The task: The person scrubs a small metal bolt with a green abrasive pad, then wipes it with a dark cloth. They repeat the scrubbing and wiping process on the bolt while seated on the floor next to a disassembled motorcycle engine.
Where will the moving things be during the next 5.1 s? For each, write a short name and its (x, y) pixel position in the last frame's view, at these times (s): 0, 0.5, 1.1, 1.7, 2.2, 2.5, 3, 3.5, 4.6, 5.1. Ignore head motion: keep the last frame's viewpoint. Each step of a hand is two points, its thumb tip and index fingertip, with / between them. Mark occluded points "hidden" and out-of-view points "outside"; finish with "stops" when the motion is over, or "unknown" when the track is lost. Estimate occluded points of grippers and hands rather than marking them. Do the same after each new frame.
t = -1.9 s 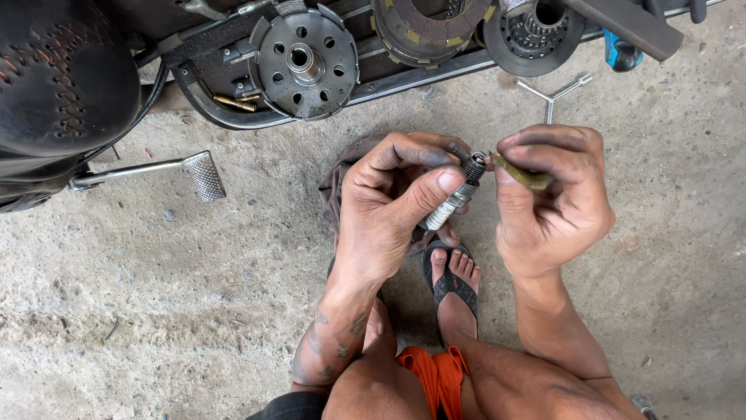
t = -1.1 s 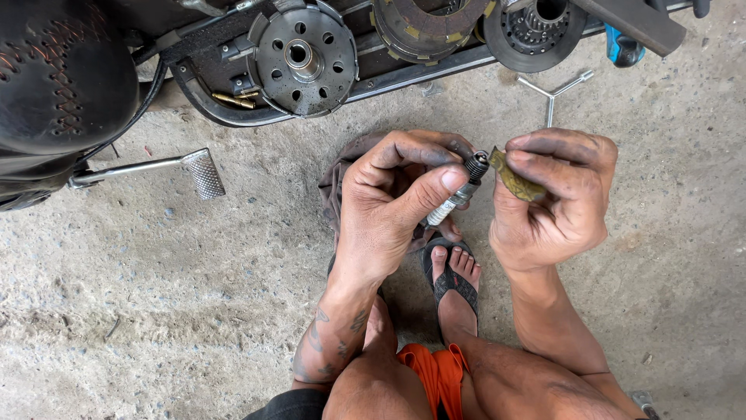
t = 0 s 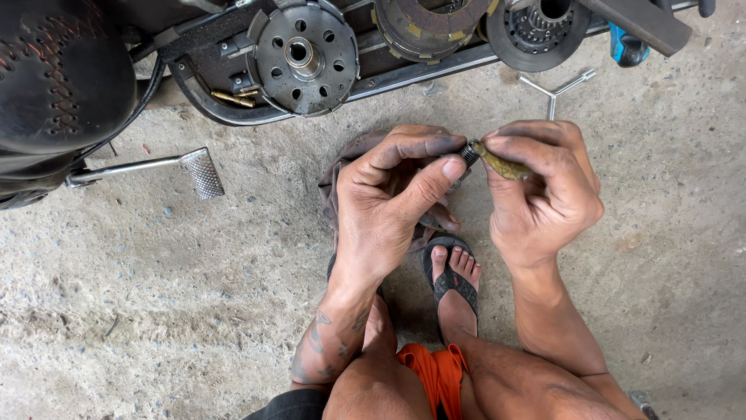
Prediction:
metal spark plug with white insulator: (456, 170) (450, 158) (432, 163) (428, 163) (433, 165) (431, 163) (428, 161) (430, 160) (423, 158) (425, 156)
folded olive-green abrasive pad: (502, 165) (495, 154) (483, 153) (484, 154) (485, 153) (482, 153) (479, 153) (480, 152) (467, 151) (471, 151)
left hand: (456, 168)/(457, 149) (448, 153)/(447, 145) (451, 154)/(440, 144) (449, 156)/(437, 143) (455, 159)/(442, 146) (453, 157)/(440, 142) (451, 155)/(437, 140) (452, 155)/(440, 142) (443, 153)/(432, 143) (446, 151)/(434, 139)
right hand: (490, 148)/(496, 143) (478, 139)/(488, 138) (471, 136)/(477, 136) (468, 137)/(478, 139) (470, 137)/(476, 138) (469, 136)/(475, 137) (468, 137)/(475, 135) (468, 135)/(475, 133) (462, 136)/(465, 135) (465, 137)/(468, 134)

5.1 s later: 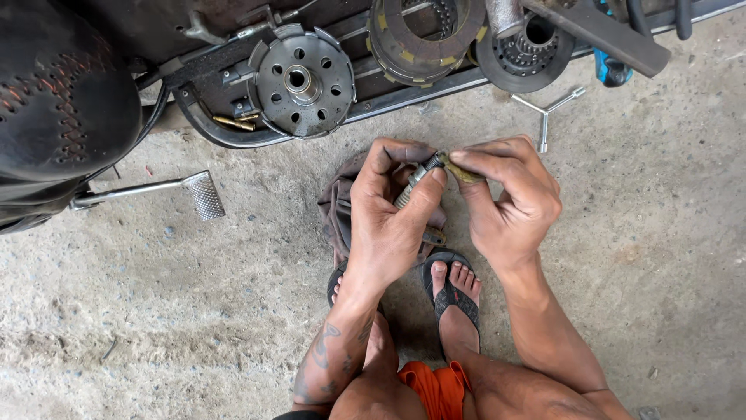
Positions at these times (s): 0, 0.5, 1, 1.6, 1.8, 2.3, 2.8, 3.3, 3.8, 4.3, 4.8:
metal spark plug with white insulator: (418, 177) (421, 178) (419, 176) (432, 207) (437, 211) (441, 213) (440, 214) (437, 213) (441, 213) (435, 209) (433, 202)
folded olive-green abrasive pad: (463, 171) (465, 170) (464, 176) (504, 210) (502, 220) (503, 213) (499, 210) (502, 216) (502, 212) (492, 208) (486, 200)
left hand: (439, 172)/(427, 161) (442, 175)/(428, 162) (440, 170)/(427, 162) (454, 214)/(441, 187) (466, 217)/(447, 190) (470, 220)/(453, 193) (471, 219)/(454, 192) (469, 218)/(451, 191) (469, 219)/(454, 191) (465, 211)/(450, 186) (459, 205)/(446, 184)
right hand: (457, 159)/(459, 156) (458, 157)/(463, 156) (459, 165)/(460, 162) (491, 195)/(502, 190) (499, 215)/(505, 201) (498, 208)/(508, 195) (490, 200)/(498, 193) (499, 209)/(504, 197) (501, 197)/(505, 194) (488, 197)/(490, 191) (475, 189)/(482, 182)

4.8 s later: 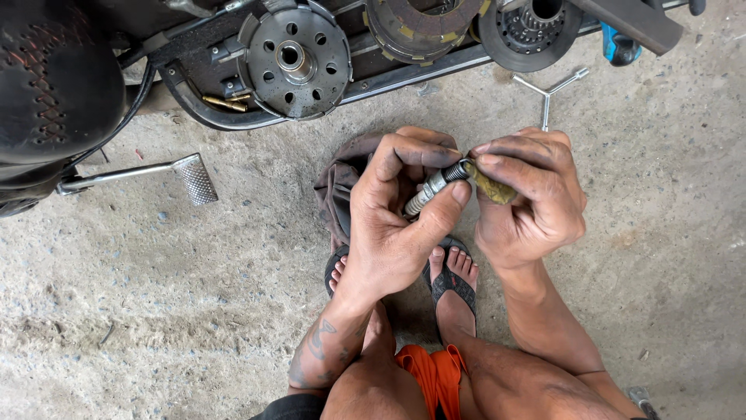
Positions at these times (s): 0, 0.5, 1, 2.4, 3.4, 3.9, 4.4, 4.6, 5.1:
metal spark plug with white insulator: (436, 186) (433, 184) (434, 183) (432, 177) (425, 170) (426, 173) (423, 169) (426, 170) (428, 173)
folded olive-green abrasive pad: (491, 184) (490, 179) (489, 175) (482, 169) (473, 163) (478, 162) (470, 158) (477, 158) (482, 161)
left hand: (463, 189)/(450, 167) (458, 186)/(448, 164) (461, 184)/(447, 162) (455, 177)/(444, 157) (447, 172)/(433, 153) (450, 170)/(438, 154) (446, 163)/(436, 150) (447, 167)/(437, 151) (450, 170)/(440, 154)
right hand: (479, 173)/(487, 165) (482, 165)/(483, 160) (480, 156)/(481, 154) (471, 157)/(474, 153) (466, 152)/(466, 145) (468, 153)/(477, 153) (467, 148)/(471, 149) (469, 147)/(472, 148) (473, 145)/(475, 149)

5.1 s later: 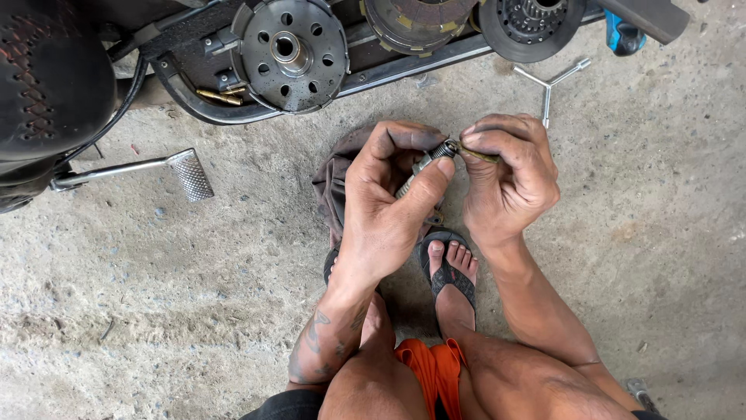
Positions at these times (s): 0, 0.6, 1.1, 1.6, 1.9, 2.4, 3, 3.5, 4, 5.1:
right hand: (470, 137)/(472, 142) (476, 153)/(473, 149) (471, 156)/(469, 149) (477, 152)/(474, 148) (474, 150)/(472, 146) (474, 150)/(473, 146) (474, 162)/(469, 152) stops

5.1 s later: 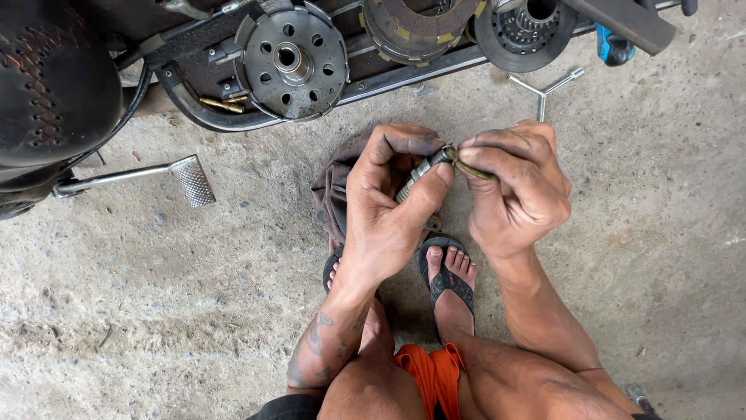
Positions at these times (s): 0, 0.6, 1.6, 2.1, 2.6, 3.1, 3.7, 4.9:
right hand: (472, 166)/(467, 157) (464, 150)/(461, 147) (463, 149)/(460, 146) (466, 149)/(463, 147) (468, 153)/(466, 147) (470, 168)/(464, 156) (466, 163)/(463, 154) (471, 158)/(469, 152)

